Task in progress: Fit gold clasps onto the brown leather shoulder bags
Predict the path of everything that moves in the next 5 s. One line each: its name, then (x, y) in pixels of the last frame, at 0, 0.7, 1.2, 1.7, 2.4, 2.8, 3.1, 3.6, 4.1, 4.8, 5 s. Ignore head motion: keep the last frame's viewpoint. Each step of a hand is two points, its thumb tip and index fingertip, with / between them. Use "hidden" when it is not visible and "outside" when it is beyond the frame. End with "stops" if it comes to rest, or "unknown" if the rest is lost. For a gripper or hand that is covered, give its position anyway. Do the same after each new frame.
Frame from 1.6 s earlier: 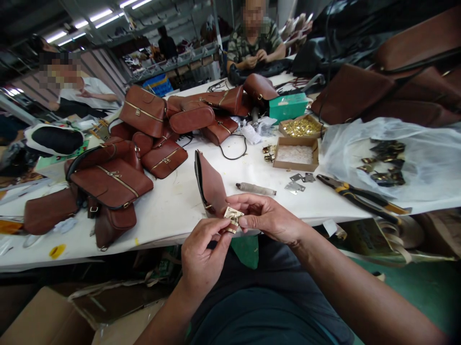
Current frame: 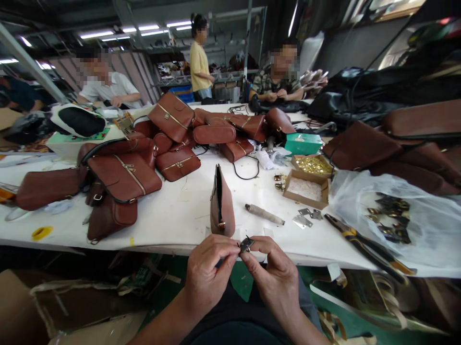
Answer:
brown leather shoulder bag: (222, 203) (221, 207) (211, 227) (212, 228) (216, 229) (217, 230) (217, 230) (217, 231) (218, 232) (216, 238) (216, 239)
gold clasp: (245, 245) (228, 252) (228, 224) (221, 219) (221, 224) (222, 226) (223, 227) (224, 223) (224, 224) (218, 236) (221, 237)
left hand: (234, 251)/(242, 253) (215, 190)/(217, 189) (216, 209)/(222, 211) (206, 218)/(209, 221) (211, 218)/(222, 222) (213, 222)/(224, 228) (213, 226)/(222, 232) (212, 226)/(217, 229) (213, 227)/(219, 229) (213, 232)/(220, 233) (214, 235)/(222, 234)
right hand: (244, 252)/(247, 252) (227, 253)/(231, 261) (230, 223)/(232, 228) (222, 220)/(224, 225) (224, 224)/(226, 229) (223, 226)/(225, 233) (224, 227)/(229, 234) (224, 225)/(229, 232) (225, 226)/(228, 234) (227, 235)/(223, 221) (223, 238)/(226, 230)

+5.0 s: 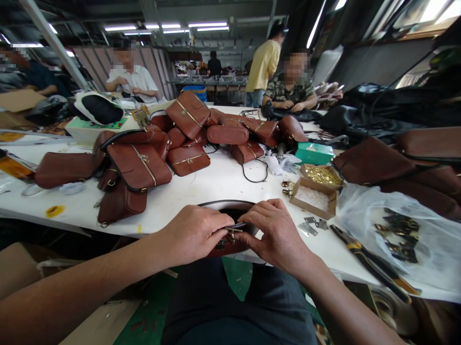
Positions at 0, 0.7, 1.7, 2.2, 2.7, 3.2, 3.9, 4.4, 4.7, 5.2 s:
brown leather shoulder bag: (225, 235) (218, 264) (197, 255) (217, 257) (253, 241) (259, 247) (231, 267) (232, 245) stops
gold clasp: (233, 232) (230, 242) (213, 225) (233, 232) (255, 257) hidden hidden hidden hidden hidden
left hand: (227, 229)/(234, 230) (225, 239)/(231, 241) (212, 221)/(217, 225) (231, 231)/(237, 230) (244, 252)/(249, 251) (254, 274)/(262, 274) (249, 313)/(257, 307) (241, 273)/(248, 269) (240, 267)/(255, 256) (240, 267)/(252, 260)
right hand: (236, 233)/(239, 227) (235, 239)/(244, 247) (226, 226)/(222, 223) (237, 247)/(237, 240) (262, 279)/(258, 258) (264, 268)/(265, 267) (265, 264)/(260, 269) (265, 260)/(259, 264) (262, 257)/(256, 262) (304, 236)/(303, 230)

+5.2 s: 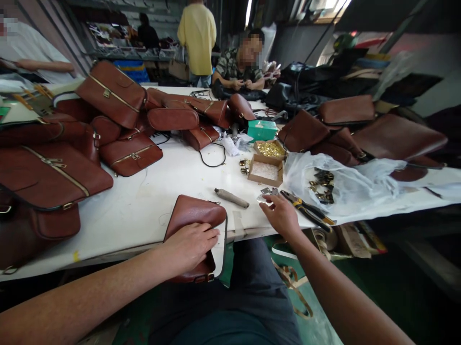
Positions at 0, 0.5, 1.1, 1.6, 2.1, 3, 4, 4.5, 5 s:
gray rod-shaped hand tool: (232, 197) (232, 197) (232, 197) (232, 197) (232, 197) (228, 193) (219, 228) (225, 232) (227, 264)
small metal backing plate: (265, 197) (258, 201) (218, 235) (219, 235) (218, 238) hidden hidden hidden hidden
left hand: (208, 254)/(218, 243) (208, 245)/(211, 245) (209, 243)/(213, 243) (209, 247)/(212, 245) (208, 249)/(210, 248) unknown
right hand: (260, 206)/(260, 201) (253, 199)/(256, 200) (215, 234)/(220, 235) (220, 235)/(220, 235) (222, 237)/(221, 239) (224, 195)/(224, 187) (213, 208)/(220, 224) (217, 214)/(217, 230) (213, 257)/(219, 264)

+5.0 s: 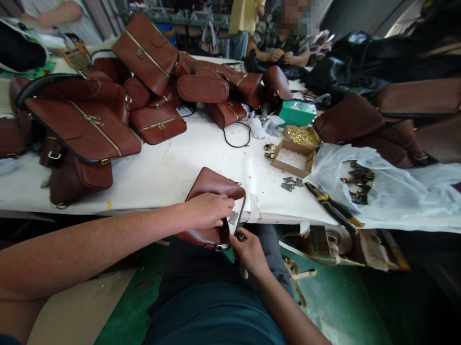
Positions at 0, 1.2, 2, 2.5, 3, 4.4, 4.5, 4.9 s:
brown leather shoulder bag: hidden (243, 245) (238, 239) (242, 240) (244, 242) (251, 247) (253, 252) (248, 261)
gold clasp: hidden hidden hidden hidden hidden (243, 235) (246, 241) (244, 257)
gray rod-shaped hand tool: (240, 241) (251, 210) (247, 201) (243, 204) (244, 203) (252, 201) stops
right hand: (229, 231)/(233, 238) (254, 188)/(251, 200) (256, 175)/(255, 187) (251, 187)/(248, 196) (255, 186)/(251, 196) (307, 231)/(312, 228) (307, 228)/(309, 226) (306, 226)/(303, 229)

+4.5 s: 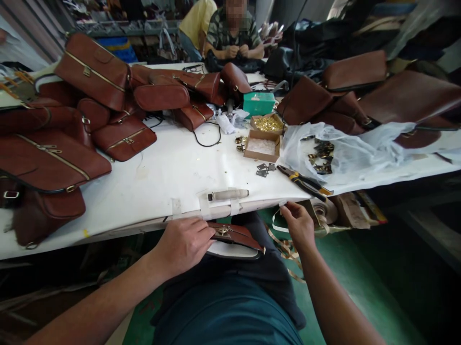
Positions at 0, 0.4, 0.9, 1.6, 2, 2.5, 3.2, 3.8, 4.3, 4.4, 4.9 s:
brown leather shoulder bag: (230, 241) (227, 249) (238, 244) (228, 236) (238, 229) (220, 228) (203, 235) (211, 231) (238, 232) (245, 230) hidden
gold clasp: (223, 232) (223, 247) (225, 250) (226, 247) (227, 243) (227, 237) hidden hidden hidden hidden hidden
white tape strip: (283, 207) (283, 209) (285, 213) (282, 212) (288, 215) (283, 210) (224, 237) hidden hidden hidden hidden
left hand: (212, 237)/(211, 237) (210, 251)/(215, 248) (212, 254)/(216, 252) (214, 250)/(218, 248) (216, 245)/(218, 244) (217, 242)/(218, 240) (215, 231)/(216, 239) (226, 231)/(221, 229) (235, 236)/(229, 224) (237, 238)/(228, 230) (236, 238)/(235, 242)
right hand: (282, 206)/(286, 204) (281, 205)/(281, 208) (284, 208)/(282, 207) (281, 209)/(282, 208) (294, 206)/(283, 210) (284, 208)/(284, 210) (231, 237)/(232, 244) (233, 235)/(234, 240) (239, 232)/(246, 241) (239, 232)/(246, 241) (246, 241)/(246, 246)

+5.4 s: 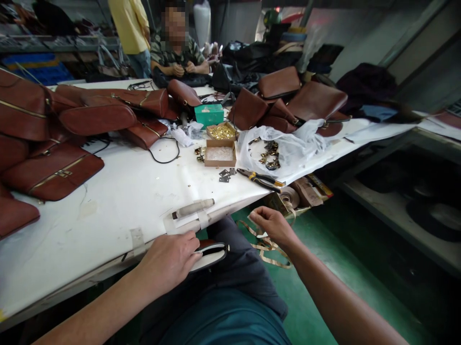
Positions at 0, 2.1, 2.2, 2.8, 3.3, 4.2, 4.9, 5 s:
brown leather shoulder bag: (203, 255) (271, 93) stops
brown leather shoulder bag: (13, 215) (13, 215) (13, 215) outside (78, 201) (100, 203) stops
gold clasp: hidden hidden hidden hidden hidden (187, 159) (157, 214) (155, 217)
left hand: (197, 251)/(193, 256) (117, 214)/(130, 216) (109, 214)/(122, 216) outside outside/(10, 210) (97, 242)/(52, 230) (156, 217)/(163, 211) (153, 218)/(162, 214)

